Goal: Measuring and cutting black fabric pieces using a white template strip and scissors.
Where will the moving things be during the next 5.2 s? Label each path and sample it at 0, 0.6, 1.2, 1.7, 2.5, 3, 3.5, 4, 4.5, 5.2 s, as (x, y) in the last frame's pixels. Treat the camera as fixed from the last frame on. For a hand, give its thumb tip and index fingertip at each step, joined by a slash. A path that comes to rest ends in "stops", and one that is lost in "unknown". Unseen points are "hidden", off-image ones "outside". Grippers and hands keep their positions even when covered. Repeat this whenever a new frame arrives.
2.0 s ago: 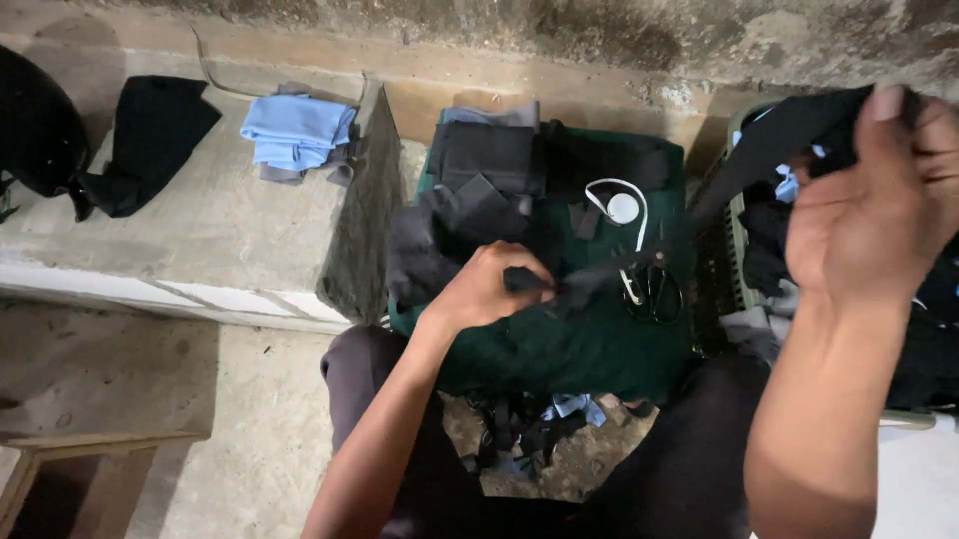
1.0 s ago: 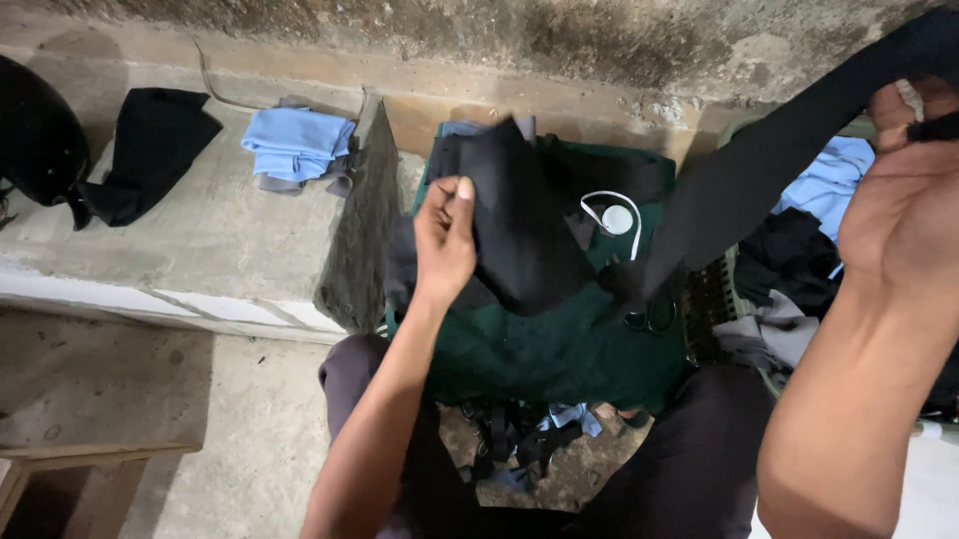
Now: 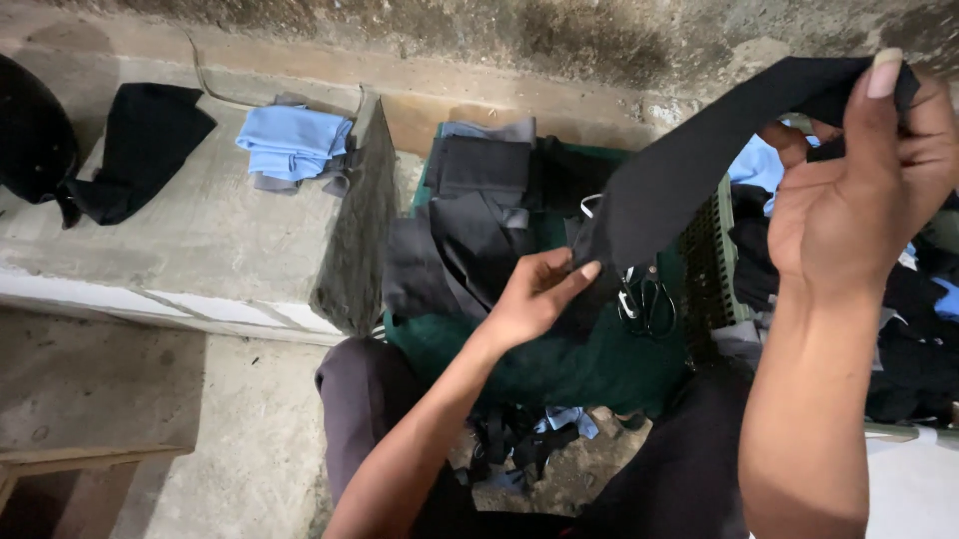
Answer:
long black fabric strip: (697, 150) (624, 238) (621, 248) (619, 209) hidden hidden hidden hidden (619, 197) (619, 197)
wide black fabric piece: (479, 247) (479, 247) (479, 247) (483, 246) (546, 235) (575, 234) (596, 242) (594, 247) (544, 255) (519, 270)
left hand: (594, 269)/(568, 292) (565, 228)/(516, 254) (591, 224)/(592, 209) (502, 303)/(506, 293) (493, 217)/(500, 225) (490, 228)/(493, 242) (503, 242)/(506, 250) (509, 267)/(504, 268) (434, 287)/(428, 298) (454, 268)/(448, 252)
right hand: (870, 85)/(842, 99) (714, 225)/(717, 218) (644, 232)/(646, 234) (619, 218)/(646, 212) (571, 197)/(572, 206) (625, 170)/(623, 181) (644, 169)/(643, 183) (645, 174)/(641, 183) (582, 203)/(578, 204) (628, 239)/(657, 222)

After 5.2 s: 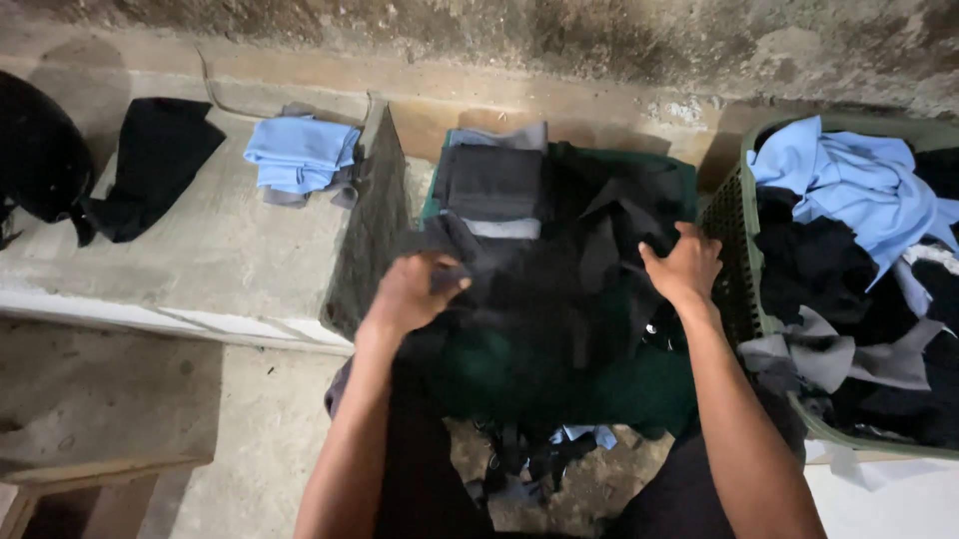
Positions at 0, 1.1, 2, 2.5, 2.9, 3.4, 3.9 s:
long black fabric strip: (629, 217) (690, 165) (579, 171) (576, 197) (602, 180) (610, 172) (539, 187)
left hand: (464, 284)/(457, 266) (624, 203)/(634, 172) (507, 132)/(517, 145) (508, 150)/(501, 128) (518, 157)/(525, 147) (551, 209)/(563, 138) (545, 193)/(528, 95)
right hand: (647, 247)/(677, 229) (747, 168)/(744, 150) (657, 195)/(643, 188) (653, 216)/(649, 206) (694, 192)/(684, 173) (690, 186)/(688, 166) (570, 273)/(560, 259)

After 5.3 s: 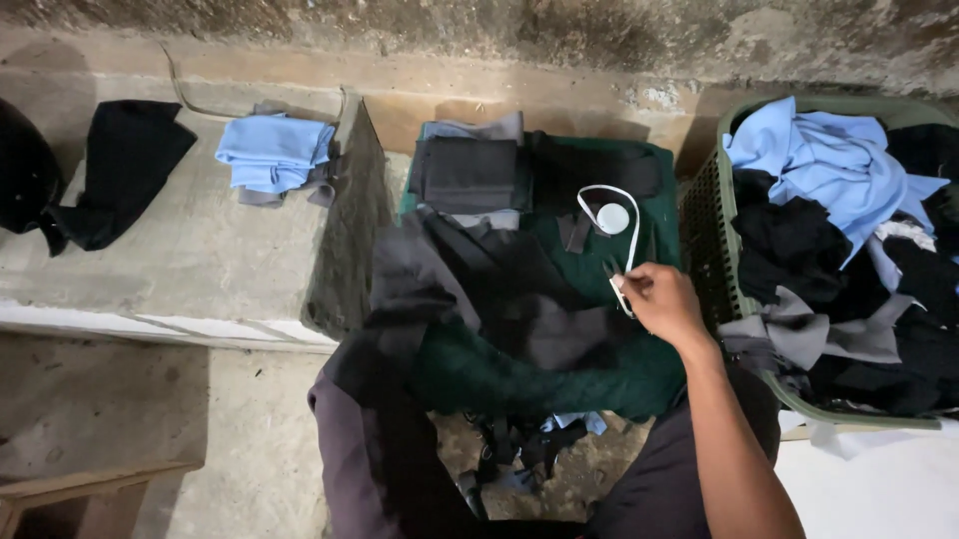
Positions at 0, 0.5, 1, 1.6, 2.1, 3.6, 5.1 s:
long black fabric strip: (547, 307) (547, 307) (547, 307) (547, 307) (545, 304) (546, 312) (531, 326)
white retractable tape measure: (611, 219) (612, 218) (613, 221) (623, 228) (633, 228) (638, 306) (648, 307)
right hand: (616, 284)/(625, 283) (631, 254)/(637, 248) (624, 234)/(622, 228) (641, 251)/(642, 233) (639, 275)/(651, 238) (579, 276)/(592, 269) (548, 306)/(544, 301)

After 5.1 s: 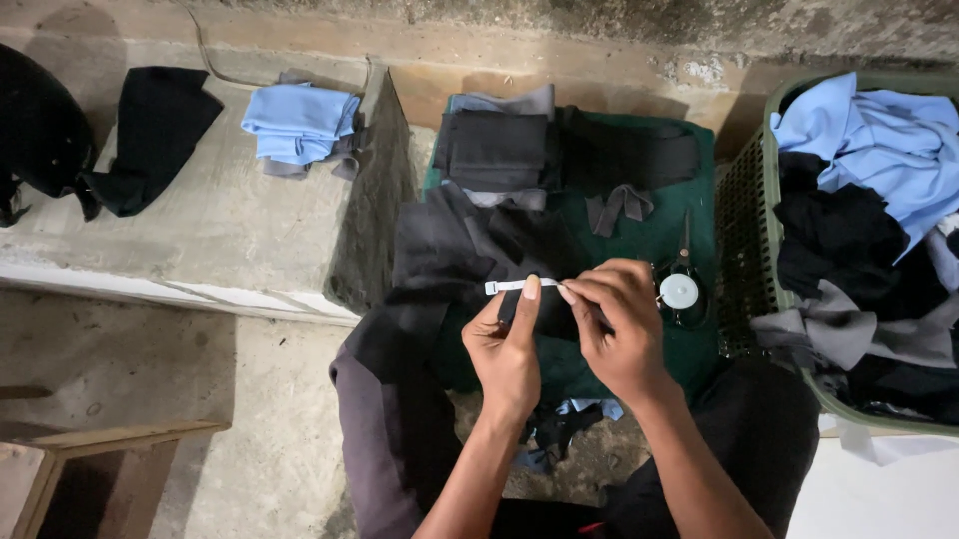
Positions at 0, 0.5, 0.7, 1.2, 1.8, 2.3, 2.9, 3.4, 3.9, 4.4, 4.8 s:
long black fabric strip: (548, 307) (548, 312) (547, 313) (548, 316) (551, 313) (565, 244) (545, 186) (515, 184) (508, 186) (512, 180) (515, 188)
white retractable tape measure: (677, 290) (678, 292) (678, 292) (679, 292) (679, 292) (671, 296) (618, 298) (535, 197) (525, 194) stops
left hand: (533, 293)/(546, 305) (547, 304)/(544, 293) (544, 292)/(537, 277) (548, 293)/(539, 278) (550, 294)/(543, 283) (527, 238)/(520, 227) (512, 114)/(503, 109) (472, 92)/(464, 93) (451, 98)/(447, 95) (453, 91)/(449, 86) (461, 93)/(457, 92)
right hand: (567, 287)/(563, 282) (566, 310)/(567, 317) (566, 315)/(566, 321) (566, 316)/(566, 317) (566, 313)/(568, 317) (551, 304)/(559, 316) (576, 234)/(581, 260) (579, 273)/(579, 286) (585, 274)/(585, 284) (588, 276)/(591, 271) (591, 274)/(600, 249)

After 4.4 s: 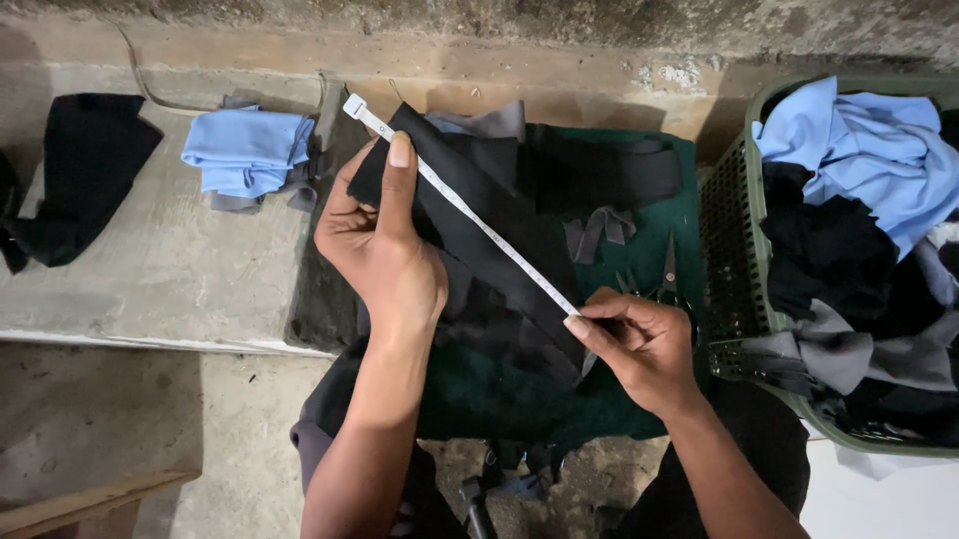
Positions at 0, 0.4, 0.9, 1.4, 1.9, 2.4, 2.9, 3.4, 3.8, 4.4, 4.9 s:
long black fabric strip: (479, 232) (484, 238) (508, 244) (516, 247) (543, 254) (647, 241) (725, 242) (693, 335) (637, 334) (589, 345) (580, 332)
white retractable tape measure: (494, 237) (497, 239) (510, 240) (517, 240) (526, 236) (622, 361) (638, 269) (628, 160) (590, 215) stops
left hand: (399, 143)/(394, 136) (409, 145)/(405, 143) (432, 153)/(428, 153) (446, 156)/(436, 155) (454, 155)/(438, 142) (743, 150)/(730, 133) outside (685, 152)/(683, 122) (644, 339)/(642, 293) (598, 333)/(559, 346) (593, 318)/(579, 330)
right hand: (571, 328)/(574, 322) (574, 325)/(583, 294) (581, 311)/(579, 315) (587, 305)/(582, 314) (602, 291)/(603, 314) (673, 235)/(704, 266) (807, 227)/(802, 238) (710, 287)/(705, 275) (630, 289)/(618, 303) (607, 332)/(625, 347) (612, 307)/(593, 285)

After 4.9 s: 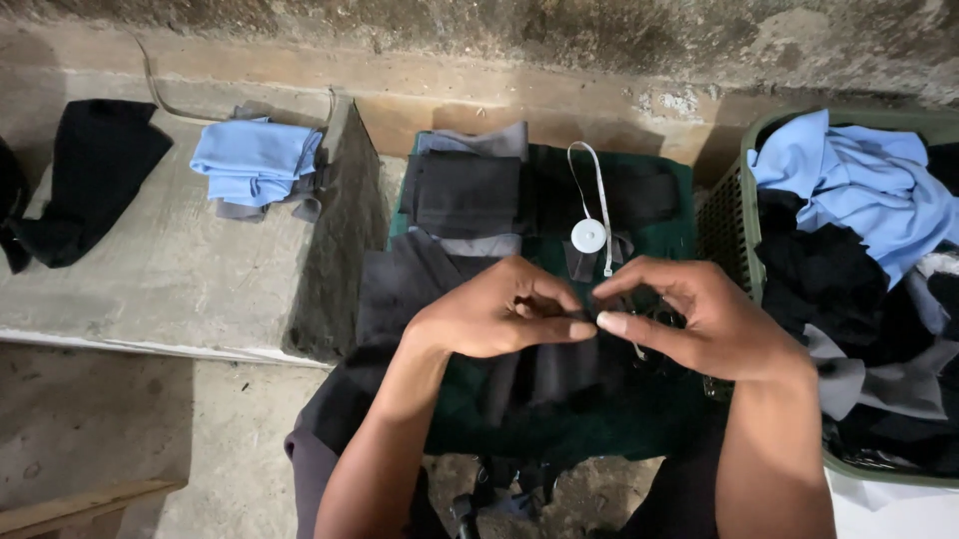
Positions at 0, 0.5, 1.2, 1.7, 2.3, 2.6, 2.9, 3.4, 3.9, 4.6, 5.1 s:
long black fabric strip: (577, 347) (588, 324) (578, 326) (578, 333) (578, 337) (580, 336) (581, 337) (576, 333) (555, 305) (508, 310) (509, 303)
black-handled scissors: (664, 314) (664, 314) (664, 314) (664, 314) (664, 314) (664, 314) (664, 314) (664, 314) (666, 312) (678, 306) (671, 295)
white thread snips: (637, 347) (637, 347) (637, 347) (637, 347) (637, 347) (637, 347) (637, 347) (637, 347) (637, 347) (641, 326) (621, 310)
left hand: (590, 334)/(576, 345) (588, 316)/(596, 310) (588, 302)/(593, 294) (600, 304)/(595, 308) (600, 314)/(598, 300) (612, 322)/(618, 280) (619, 324)/(581, 333) (610, 320)/(612, 308) (582, 286)/(573, 280) (530, 293)/(532, 273) (525, 285)/(531, 263)
right hand: (609, 323)/(591, 302) (615, 336)/(616, 291) (623, 316)/(629, 285) (624, 319)/(627, 292) (608, 313)/(604, 292) (613, 307)/(606, 290) (618, 299)/(615, 291) (610, 288)/(604, 281) (662, 329)/(689, 309) (665, 324)/(685, 305) (665, 323)/(688, 285)

